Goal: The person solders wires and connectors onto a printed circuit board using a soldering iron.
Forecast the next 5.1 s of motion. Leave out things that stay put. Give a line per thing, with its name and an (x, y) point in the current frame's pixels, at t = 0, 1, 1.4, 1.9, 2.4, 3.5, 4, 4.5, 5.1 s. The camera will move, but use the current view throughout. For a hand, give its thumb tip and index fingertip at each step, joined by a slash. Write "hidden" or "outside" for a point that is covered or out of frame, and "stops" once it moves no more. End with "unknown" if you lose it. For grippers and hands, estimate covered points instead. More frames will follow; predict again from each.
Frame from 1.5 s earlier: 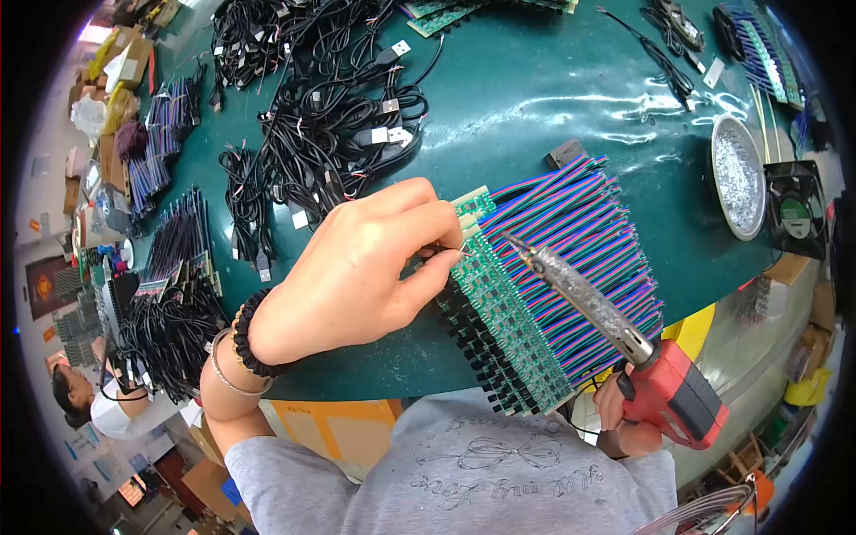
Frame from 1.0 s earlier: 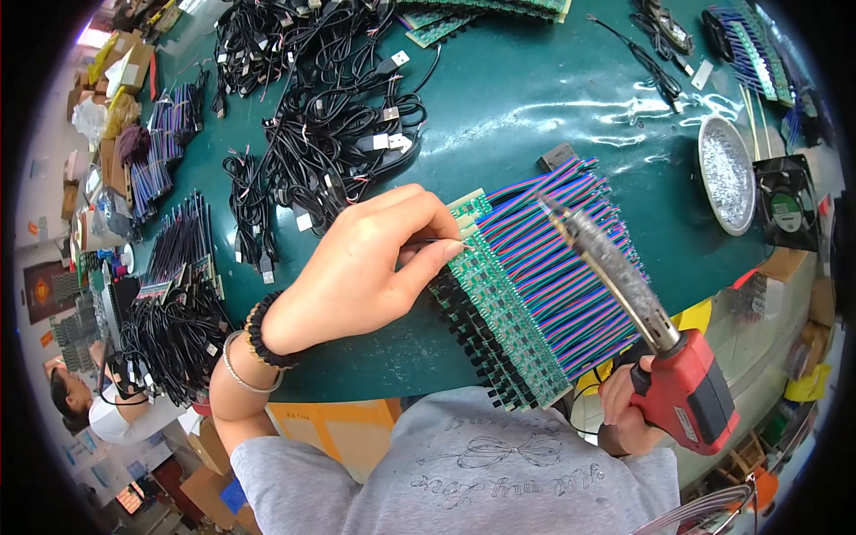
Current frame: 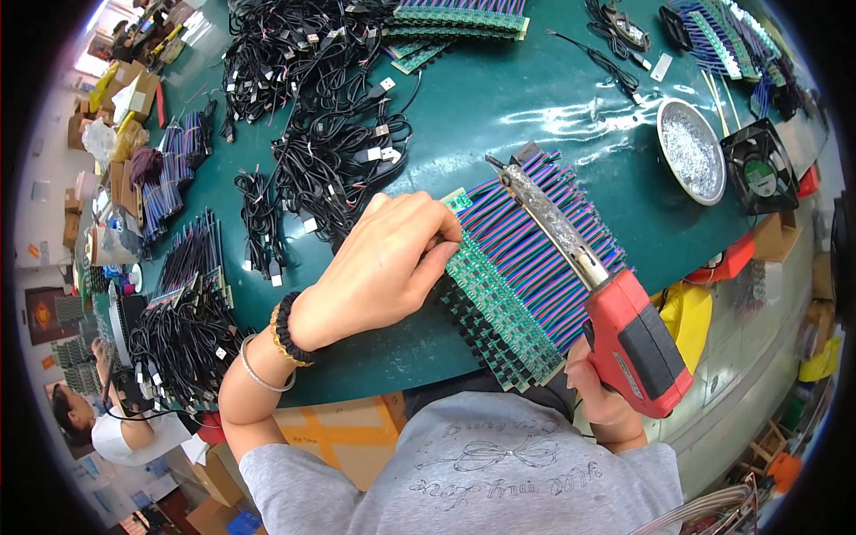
red soldering gun: (613, 297) (660, 348) (634, 342) (628, 345) (634, 341) (631, 343) (640, 339) (653, 318) (661, 316)
black USB cable: hidden (421, 242) (422, 243) (428, 243) (429, 246) (429, 244) (413, 284) (398, 324) (398, 324)
left hand: (445, 251)/(447, 243) (436, 242)/(431, 235) (438, 243)/(434, 238) (440, 244)/(435, 239) (442, 248)/(433, 242) (443, 246)/(432, 241) (438, 252)/(435, 246) (389, 268)/(397, 228) (350, 224)/(361, 214)
right hand: (550, 379)/(563, 342) (631, 446)/(621, 340) (625, 417)/(604, 372) (597, 398)/(598, 404) (604, 392)/(608, 392) (603, 384)/(601, 390) (609, 403)/(602, 400) (650, 399)/(616, 322) (657, 392)/(624, 321)

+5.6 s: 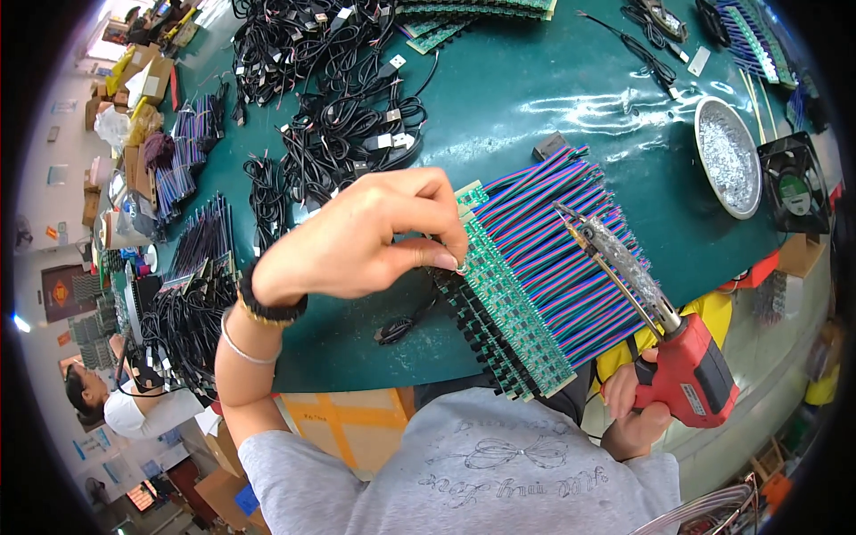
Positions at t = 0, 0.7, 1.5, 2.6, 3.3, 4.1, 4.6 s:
red soldering gun: (682, 341) (609, 274) (703, 289) (654, 359) (646, 351) stops
black USB cable: (431, 241) (407, 283) (443, 272) (427, 250) (345, 267) (362, 258) (362, 258)
left hand: (444, 268)/(449, 257) (492, 386)/(527, 368) (450, 316)/(460, 312) (444, 258)/(436, 252) stops
right hand: (659, 422)/(636, 337) (543, 397)/(551, 349) (609, 363)/(615, 364) (623, 447)/(617, 413) (610, 443)/(622, 392) (608, 416)/(619, 414) (612, 435)/(619, 412)

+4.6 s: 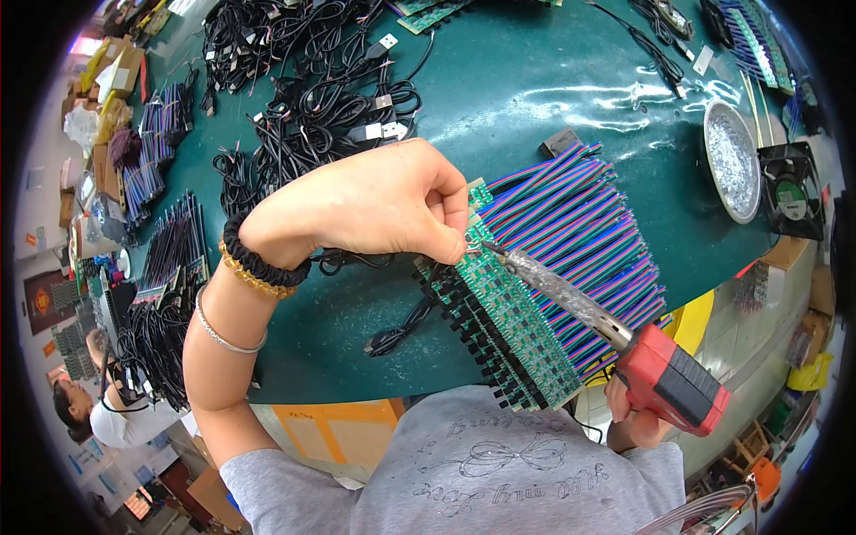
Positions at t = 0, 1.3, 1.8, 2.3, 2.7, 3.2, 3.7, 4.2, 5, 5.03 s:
red soldering gun: (642, 352) (643, 358) (635, 367) (650, 350) (671, 335) (681, 335) (657, 311) (619, 286) (610, 291) (610, 293)
black USB cable: (350, 259) (430, 244) (432, 241) (436, 239) (372, 259) stops
black USB cable: hidden hidden hidden hidden hidden (268, 127) (437, 340) (421, 357) (405, 356) (408, 355)
left hand: (443, 253)/(439, 247) (455, 261)/(445, 257) (455, 265)/(446, 252) (453, 259)/(448, 251) (398, 212)/(399, 195) (249, 100)/(247, 95) (529, 390)/(524, 393) (526, 403)/(534, 401) (507, 403)/(529, 388) (508, 402)/(530, 387)
right hand: (613, 435)/(618, 412) (620, 425)/(620, 420) (605, 453)/(624, 385) (625, 419)/(617, 408) (661, 424)/(638, 333) (666, 421)/(651, 333) (590, 389)/(607, 354) (554, 393)/(551, 377) (549, 386)/(549, 371) (547, 385)/(547, 372)

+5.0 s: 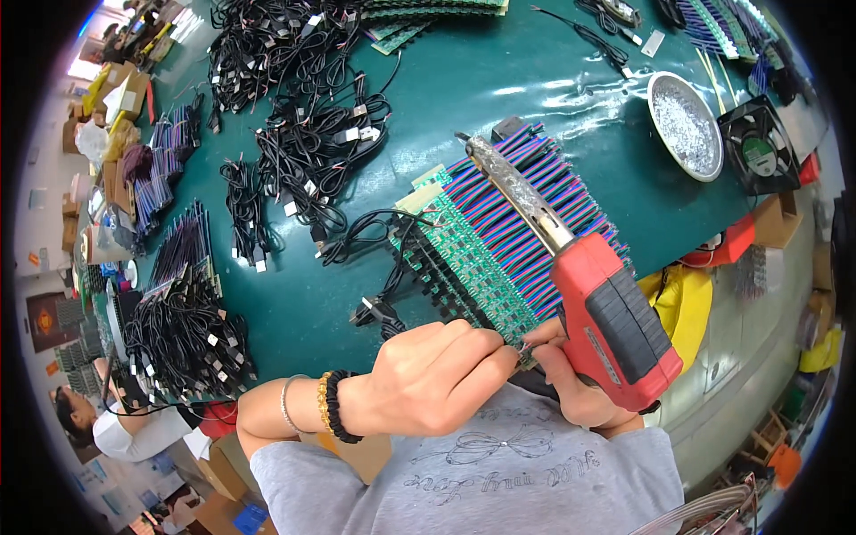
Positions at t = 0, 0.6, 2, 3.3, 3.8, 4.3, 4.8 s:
red soldering gun: (579, 262) (593, 280) (647, 350) (630, 351) (657, 316) (667, 296) (670, 277)
black USB cable: (388, 322) (346, 287) (417, 227) hidden hidden (410, 242) (410, 242)
black USB cable: hidden hidden hidden hidden hidden (288, 129) (201, 112)
left hand: (487, 370)/(504, 348) (465, 331)/(477, 309) (436, 240)/(437, 228) (435, 241)/(436, 231) (445, 244)/(442, 233) (302, 126)/(276, 128) (172, 108)/(171, 113)
right hand: (530, 359)/(526, 343) (540, 363)/(544, 350) (611, 427)/(622, 404) (602, 418)/(626, 418) (651, 410)/(618, 323) (668, 376)/(643, 308) (673, 351)/(646, 294)

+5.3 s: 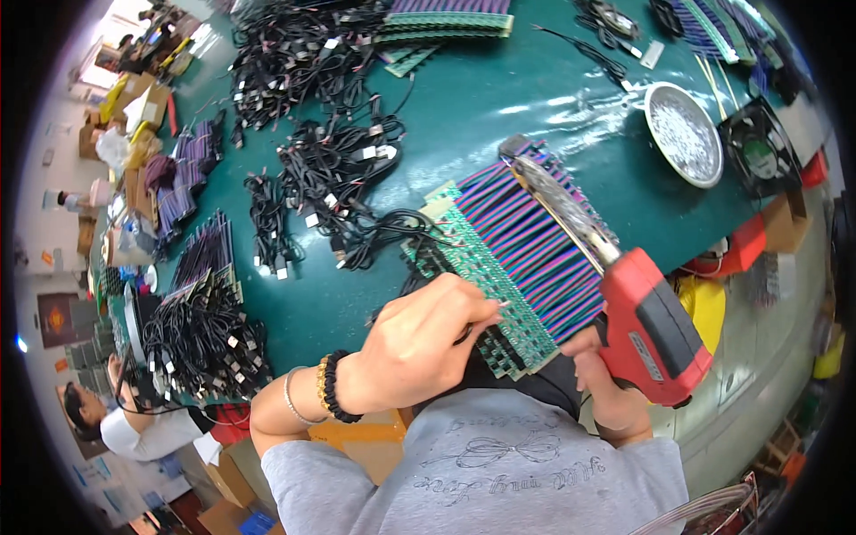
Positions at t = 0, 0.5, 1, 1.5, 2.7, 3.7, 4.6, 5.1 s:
red soldering gun: (626, 278) (586, 295) (615, 296) (659, 346) (647, 363) (649, 353) (636, 360) (643, 364)
black USB cable: (457, 334) (420, 306) (427, 287) (433, 268) (449, 240) (448, 235) (367, 255) (365, 250)
left hand: (487, 320)/(490, 308) (483, 351)/(507, 335) (454, 304)/(472, 293) (449, 246)/(458, 239) (456, 243)/(463, 235) (453, 243)/(460, 235) (456, 275)/(460, 259) (457, 274)/(461, 254)
right hand: (578, 356)/(580, 319) (551, 384)/(559, 325) (567, 390)/(568, 364) (682, 435)/(621, 374) (620, 444)/(631, 423) (617, 430)/(626, 410) (624, 440)/(620, 406) (620, 436)/(631, 427)

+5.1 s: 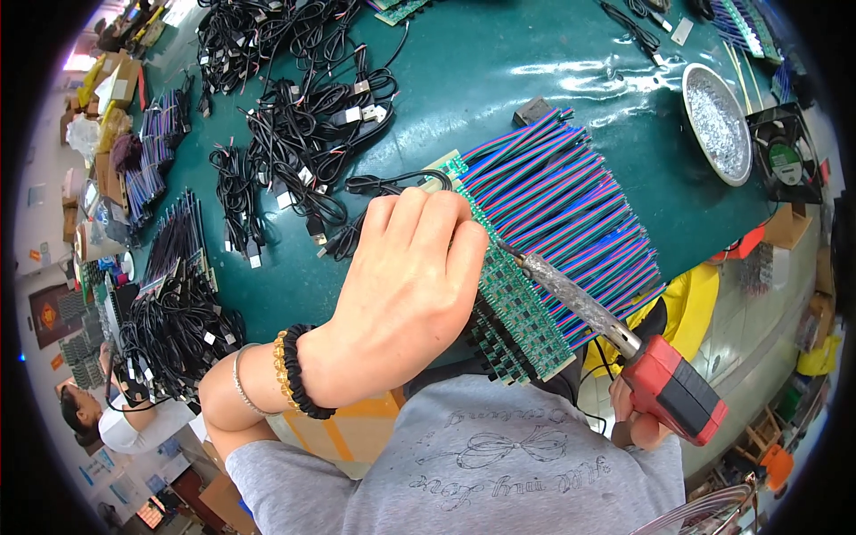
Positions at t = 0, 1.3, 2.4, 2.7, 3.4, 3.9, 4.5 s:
red soldering gun: (649, 361) (663, 311) (600, 271) (616, 289) (683, 360) (656, 361) (658, 359)
black USB cable: (345, 241) (402, 273) (402, 273) (402, 273) hidden hidden hidden
black USB cable: hidden (221, 191) (404, 327) (399, 337) (334, 320) (339, 310) hidden
left hand: (458, 266)/(463, 244) (201, 170)/(188, 181) (514, 370)/(530, 358) (521, 368)/(527, 363) (466, 277)/(456, 276) (461, 270)/(460, 267) (466, 270)/(456, 264)
right hand: (620, 435)/(631, 426) (664, 394)/(645, 315) (533, 373)/(537, 350) (544, 366)/(545, 357) (657, 460)/(620, 380) (629, 431)/(628, 417) (625, 436)/(630, 416)

